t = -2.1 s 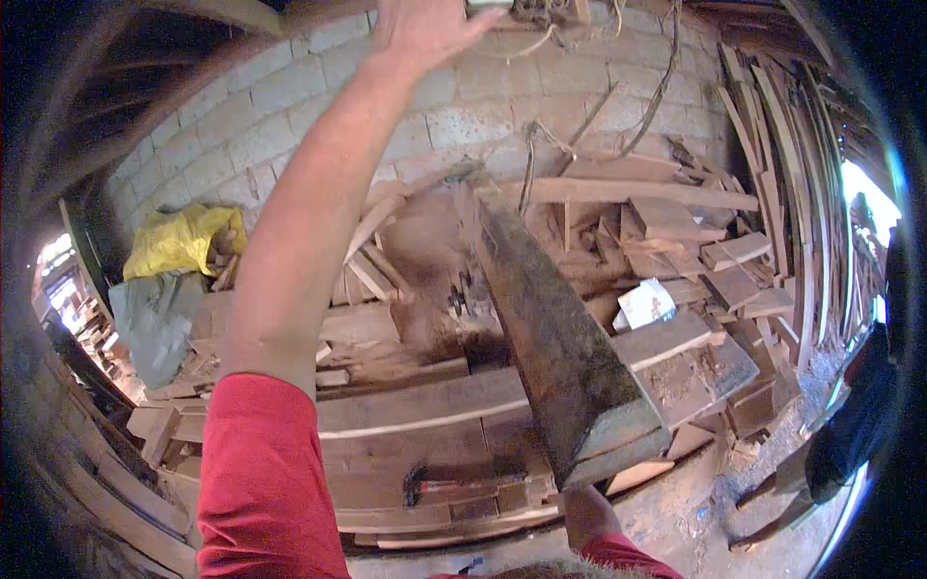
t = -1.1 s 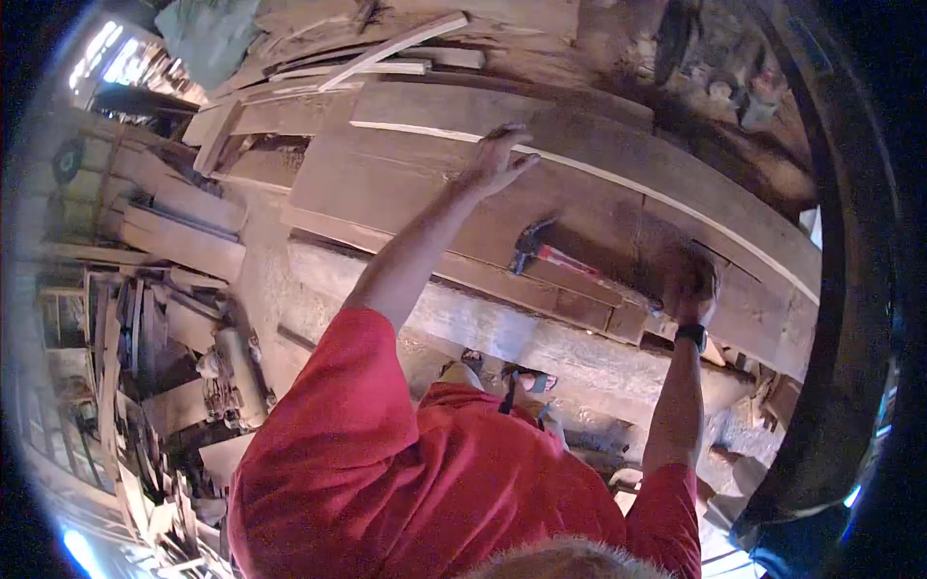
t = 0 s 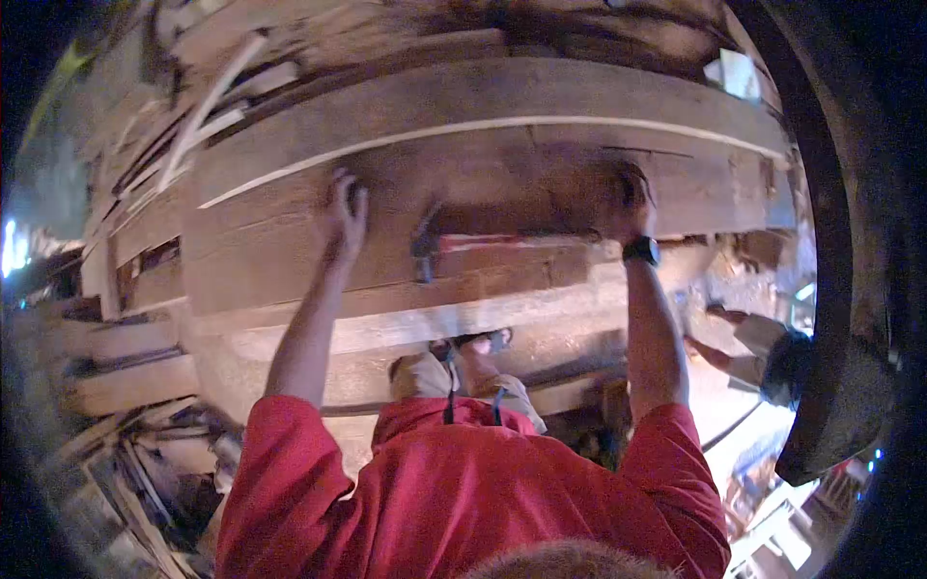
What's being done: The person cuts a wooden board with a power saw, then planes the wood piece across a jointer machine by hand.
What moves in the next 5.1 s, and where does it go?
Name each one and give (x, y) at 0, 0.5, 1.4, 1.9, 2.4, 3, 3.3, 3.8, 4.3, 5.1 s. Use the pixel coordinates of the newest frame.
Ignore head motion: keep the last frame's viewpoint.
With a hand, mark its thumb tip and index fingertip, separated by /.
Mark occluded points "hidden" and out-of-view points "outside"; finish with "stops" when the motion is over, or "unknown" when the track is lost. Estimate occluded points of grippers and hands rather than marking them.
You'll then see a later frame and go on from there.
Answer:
left hand: (364, 190)/(352, 177) (365, 190)/(351, 174) (433, 129)/(417, 63) (435, 126)/(415, 60) (433, 131)/(412, 60) (434, 130)/(430, 83) (435, 125)/(426, 66) (433, 127)/(422, 58) stops
right hand: (618, 185)/(626, 172) (620, 182)/(627, 170) (618, 182)/(627, 169) (636, 146)/(639, 135) outside outside (664, 6)/outside (675, 21)/(666, 13) (680, 28)/(652, 27) (689, 36)/(657, 34)

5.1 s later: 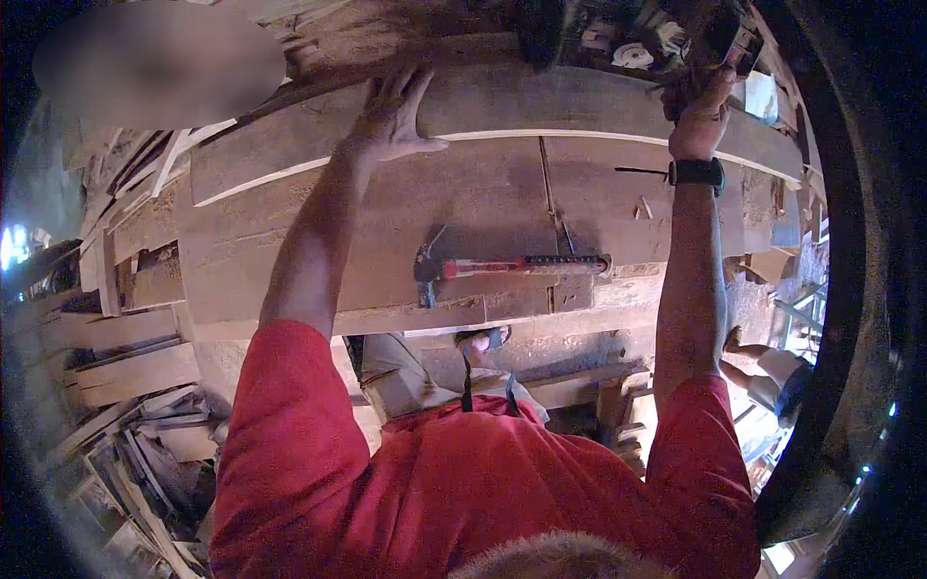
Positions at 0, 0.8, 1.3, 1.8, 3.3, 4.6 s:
radial arm saw head with handle: (630, 38) (641, 45) (638, 51) (647, 55) (646, 64) (650, 79)
right hand: (729, 75)/(691, 62) (734, 87)/(693, 78) (739, 96)/(699, 83) (742, 104)/(693, 101) (747, 127)/(702, 127) (759, 155)/(715, 142)

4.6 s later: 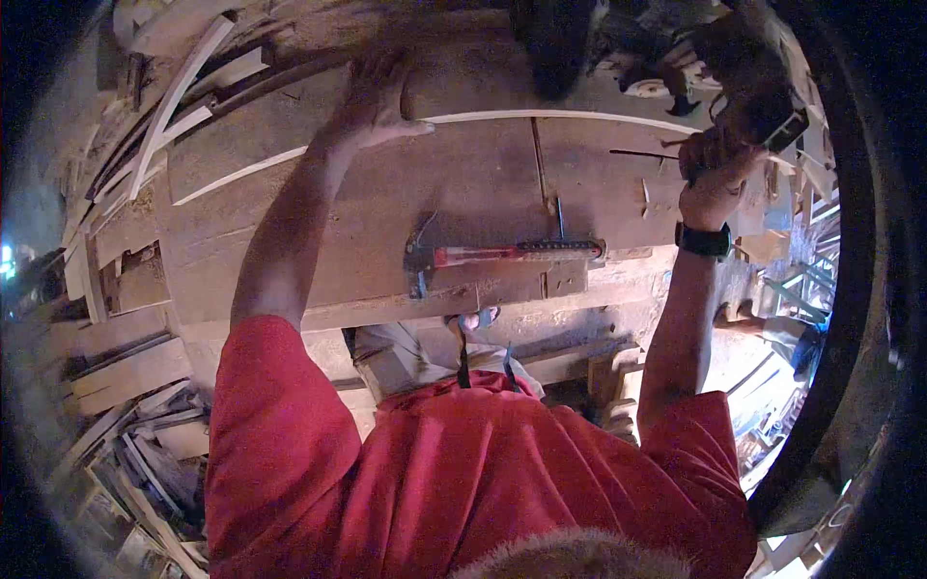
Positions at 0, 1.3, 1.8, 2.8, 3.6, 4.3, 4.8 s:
wooden board: (500, 83) (492, 78) (503, 78) (679, 124) stops
radial arm saw head with handle: (652, 64) (657, 71) (651, 55) (831, 171) stops
left hand: (425, 126)/(414, 49) (424, 124)/(413, 48) (426, 121)/(417, 46) (421, 116)/(412, 45) (426, 135)/(398, 61) (422, 128)/(403, 56) (426, 124)/(405, 54)
right hand: (764, 153)/(718, 134) (770, 192)/(719, 176) (757, 148)/(714, 144) (755, 254)/(749, 235) unknown

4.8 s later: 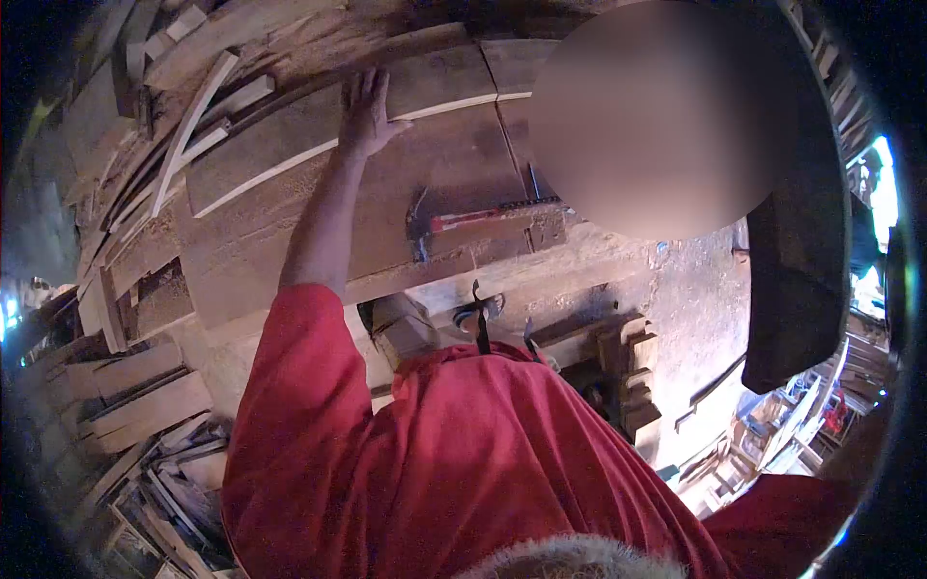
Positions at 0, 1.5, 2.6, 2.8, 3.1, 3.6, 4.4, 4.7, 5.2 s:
wooden board: (514, 67) hidden (714, 127) (694, 169) (703, 191) (755, 237) (748, 267) (722, 253) (717, 234)
left hand: (409, 121)/(385, 67) (559, 93)/(564, 54) (642, 129)/(614, 112) (671, 181)/(642, 179) (686, 224)/(657, 222) (638, 172)/(638, 158) (644, 179)/(641, 155) (641, 176)/(635, 152) (677, 207)/(672, 191)
right hand: (715, 324)/(719, 310) (567, 382)/(567, 376) (628, 274)/(624, 260) (667, 238)/(643, 219) (669, 230)/(641, 208) (744, 267)/(717, 239) (730, 297)/(713, 272) (691, 311)/(671, 293) (690, 322)/(678, 311)

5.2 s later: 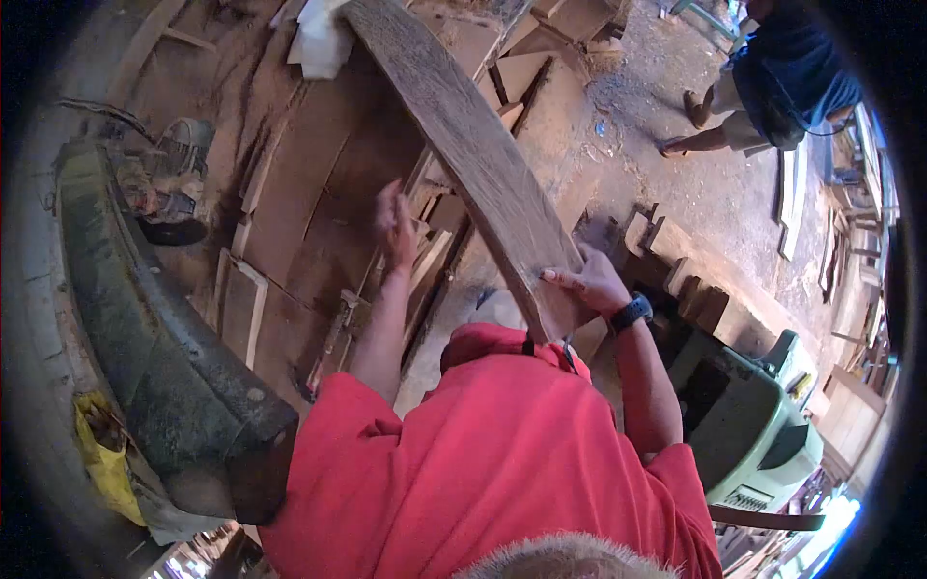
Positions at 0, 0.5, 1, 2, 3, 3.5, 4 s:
wooden board: (475, 152) (496, 129) (584, 102) (717, 206) (720, 211) (720, 209) (752, 198)
left hand: (408, 195)/(400, 181) (454, 126)/(475, 124) (542, 98)/(570, 97) (706, 189)/(694, 199) (700, 213)/(693, 227) (696, 204)/(695, 220) (741, 193)/(745, 206)
right hand: (549, 274)/(554, 256) (590, 253)/(608, 231) (695, 235)/(715, 217) (755, 305)/(751, 306) (711, 229)/(702, 244) (717, 225)/(704, 235) (762, 228)/(753, 226)

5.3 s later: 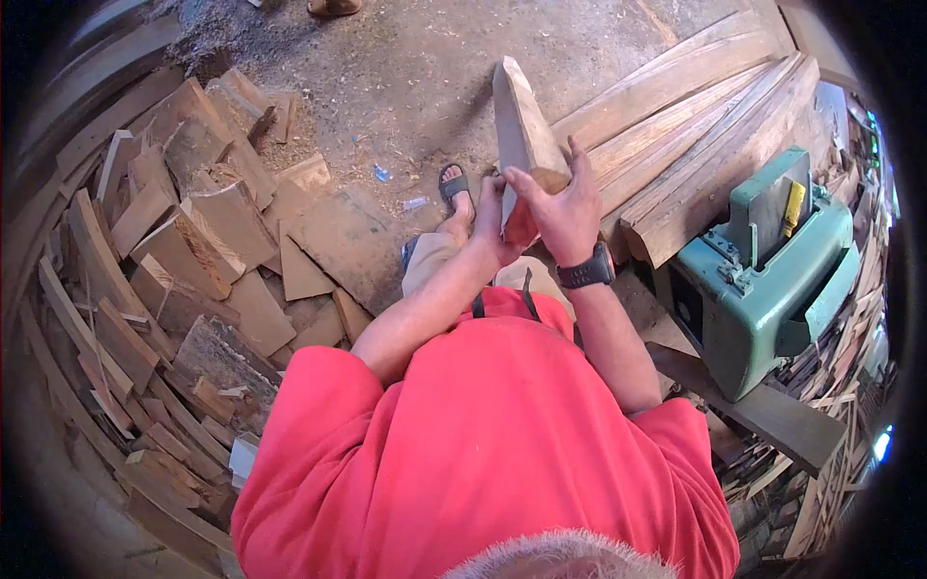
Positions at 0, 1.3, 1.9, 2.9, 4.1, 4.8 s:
wooden board: (524, 138) (550, 139) (515, 120) (519, 106) (470, 130) (453, 145)
left hand: (501, 172)/(535, 182) (527, 150)/(563, 167) (494, 133)/(538, 123) (497, 116)/(544, 107) (468, 134)/(492, 140) (430, 141)/(457, 130)
right hand: (511, 175)/(579, 138) (554, 188)/(586, 149) (536, 183)/(546, 132) (544, 157)/(553, 107) (510, 176)/(514, 129) (527, 191)/(514, 186)

